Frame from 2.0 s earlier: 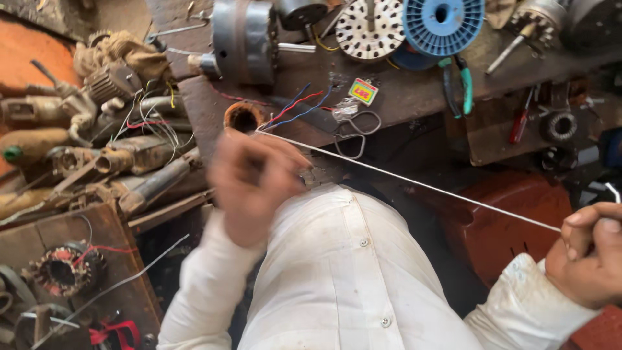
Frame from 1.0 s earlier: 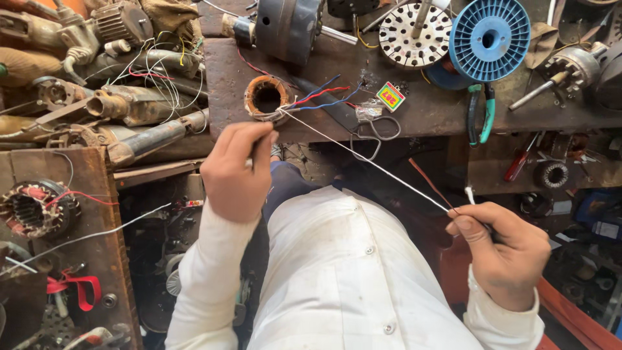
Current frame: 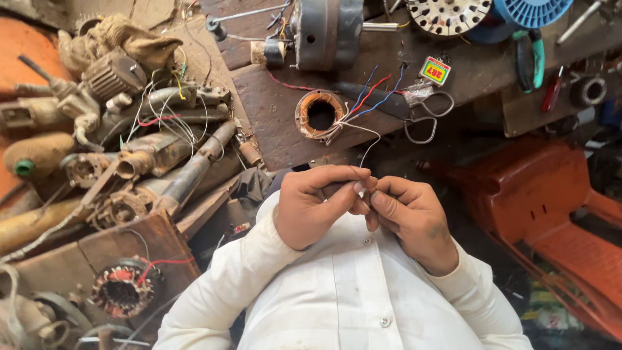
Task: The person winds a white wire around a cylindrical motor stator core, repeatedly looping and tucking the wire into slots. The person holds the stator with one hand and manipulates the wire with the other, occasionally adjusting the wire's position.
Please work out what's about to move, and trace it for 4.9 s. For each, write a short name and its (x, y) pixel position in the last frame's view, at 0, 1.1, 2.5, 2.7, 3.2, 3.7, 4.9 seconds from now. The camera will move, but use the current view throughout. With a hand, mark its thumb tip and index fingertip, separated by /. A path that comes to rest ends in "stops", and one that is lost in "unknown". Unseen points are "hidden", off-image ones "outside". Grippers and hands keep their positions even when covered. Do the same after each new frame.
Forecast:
white binding string: (374, 142) (381, 148) (390, 149) (390, 148) (391, 148) (385, 150) (353, 156)
thin copper wire needle: (358, 176) (363, 175) (394, 172) hidden hidden hidden hidden
left hand: (355, 187)/(366, 175) (349, 176)/(348, 165) (388, 178)/(388, 165) (385, 180)/(387, 167) (381, 179)/(391, 178) (380, 213)/(396, 203) (463, 269)/(467, 252)
right hand: (379, 195)/(360, 194) (388, 184)/(394, 157) (403, 177)/(403, 159) (399, 178)/(393, 163) (400, 184)/(403, 179) (396, 189)/(396, 182) (359, 149)/(362, 134)

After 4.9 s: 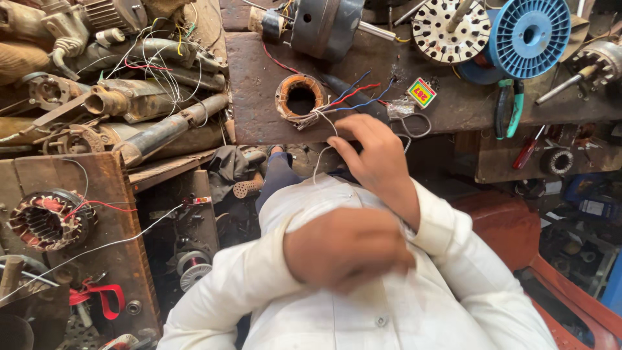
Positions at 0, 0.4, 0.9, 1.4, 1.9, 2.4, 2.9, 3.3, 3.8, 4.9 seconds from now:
small copper-wound stator with red and blue leads: (300, 100) (299, 94) (296, 95) (292, 94) (294, 97) (287, 92) (286, 88) (285, 88) (284, 88) (278, 102)
white binding string: (326, 148) (322, 128) (311, 126) (303, 126) (307, 120) (339, 153) (414, 133) (442, 134) (411, 179) (286, 115)
left hand: (392, 275)/(400, 259) (317, 131)/(307, 112) (309, 119)/(305, 115) (306, 120)/(306, 118) (311, 122)/(304, 120) (296, 110)/(296, 111) (280, 76)/(271, 71) (279, 74)/(272, 70) (289, 98)/(279, 94) (282, 140)/(279, 125)
right hand: (333, 143)/(340, 128) (327, 142)/(331, 136) (331, 69)/(331, 83) (306, 45)/(313, 65) (315, 123)/(315, 130) (379, 194)/(373, 189) (537, 198)/(545, 194) (583, 207)/(588, 202) (585, 218)/(581, 208) (300, 109)/(298, 101)

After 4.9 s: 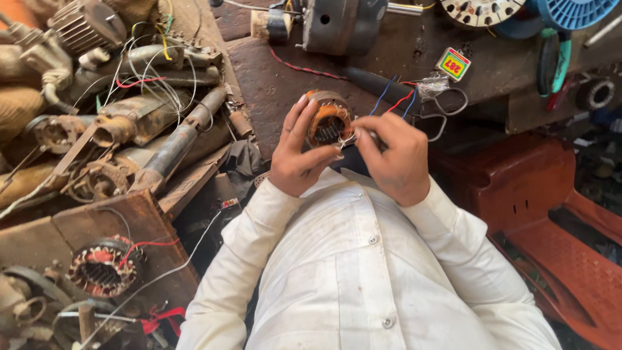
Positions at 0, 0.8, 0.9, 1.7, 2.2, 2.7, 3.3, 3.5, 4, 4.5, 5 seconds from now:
small copper-wound stator with red and blue leads: (328, 122) (333, 119) (334, 118) (331, 118) (328, 108) (329, 107) (331, 108) (334, 110) (339, 106) (339, 107) (334, 108)
white binding string: (347, 140) hidden hidden hidden (351, 115) (352, 130) (351, 133) (351, 134) (342, 129) (344, 152) (363, 177)
left hand: (337, 158)/(335, 147) (341, 157)/(343, 151) (341, 158)/(344, 151) (346, 153)/(343, 145) (339, 139)/(336, 128) (340, 131)/(333, 123) (343, 133)/(337, 130) (343, 133)/(341, 131) (346, 135)/(350, 132) (346, 137)/(349, 133) (347, 135)/(339, 134)
right hand: (360, 131)/(357, 124) (353, 142)/(354, 138) (352, 144)/(353, 141) (351, 140)/(350, 132) (366, 123)/(366, 106) (356, 176)/(366, 180) (395, 201)/(400, 200) (370, 161)/(378, 148) (349, 142)/(352, 136) (350, 175)/(351, 174) (395, 232)/(400, 229)

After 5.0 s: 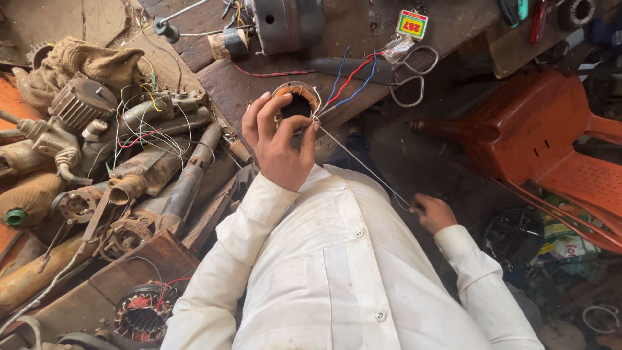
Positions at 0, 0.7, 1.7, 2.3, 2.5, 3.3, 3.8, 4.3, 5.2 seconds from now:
small copper-wound stator with red and blue leads: (295, 104) (294, 108) (284, 107) (287, 108) (289, 108) (289, 118) (292, 130) (293, 125) (289, 125)
white binding string: (362, 165) (322, 142) (313, 138) (351, 146) (376, 126) (444, 83) (348, 130) (313, 120) (306, 111)
thin copper wire needle: hidden hidden hidden hidden hidden hidden (359, 143) (319, 134) hidden
left hand: (316, 125)/(308, 126) (310, 123)/(301, 124) (299, 127)/(300, 132) (302, 129)/(300, 131) (302, 130)/(298, 128) (308, 144)/(303, 140) (316, 151)/(317, 150) (319, 149)/(318, 145) (318, 144)/(316, 143)
right hand: (409, 208)/(413, 204) (333, 159)/(328, 153) (331, 184)/(337, 176) (398, 169)/(394, 164) (451, 132)/(453, 123) outside (398, 134)/(386, 129) (329, 134)/(322, 131) (313, 128)/(313, 125)

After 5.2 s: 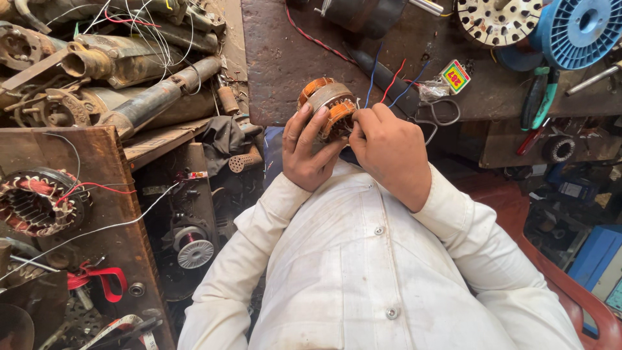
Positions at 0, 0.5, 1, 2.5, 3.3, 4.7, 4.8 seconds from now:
small copper-wound stator with red and blue leads: (328, 108) (324, 99) (323, 90) (346, 109) (347, 103) (303, 121) (296, 116)
white binding string: (358, 105) (357, 103) (357, 101) (351, 126) (355, 117) (321, 161) (320, 159)
left hand: (342, 142)/(343, 140) (337, 131)/(336, 124) (333, 119)/(329, 108) (351, 130)/(345, 125) (353, 126)/(346, 121) (310, 142)/(302, 133) (304, 136)/(299, 124)
right hand: (354, 125)/(357, 123) (352, 119)/(344, 95) (358, 128)/(359, 120) (372, 163)/(387, 148) (346, 152)/(349, 145) (316, 186)/(325, 183) (314, 180)/(320, 175)

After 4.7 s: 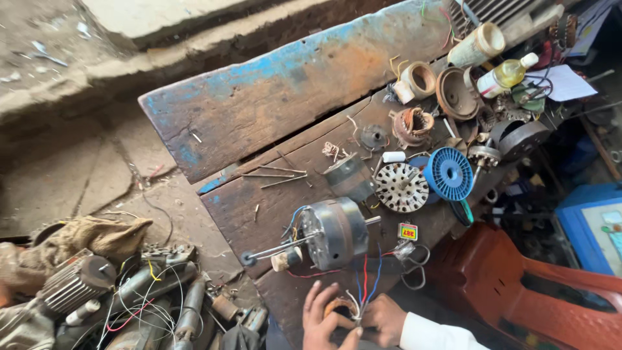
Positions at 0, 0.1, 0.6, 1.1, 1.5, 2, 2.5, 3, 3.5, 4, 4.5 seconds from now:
small copper-wound stator with red and blue leads: (341, 313) (339, 319) (342, 304) (340, 307) (339, 307) (350, 308) (342, 311) (338, 304) (342, 303) (341, 299) (339, 298)
white binding string: (355, 311) (355, 313) (360, 323) (371, 331) (364, 333) (396, 334) (376, 316) (393, 268) (437, 297) (389, 334) (378, 313)
thin copper wire needle: hidden hidden hidden hidden hidden hidden hidden hidden hidden (383, 325) (367, 308)
left hand: (358, 328)/(348, 325) (354, 330)/(347, 326) (356, 323)/(355, 321) (349, 319)/(351, 327) (346, 317)/(349, 327) (359, 321)/(360, 321) (352, 319)/(352, 325) (347, 317)/(344, 318) (356, 318)/(357, 322) stops
right hand: (367, 338)/(371, 328) (363, 334)/(363, 326) (372, 342)/(371, 333) (400, 330)/(392, 338) (387, 344)/(379, 346) outside (413, 325)/(412, 320) (460, 256)/(462, 254) (527, 269)/(526, 261) (394, 324)/(388, 321) (373, 310)/(366, 304)

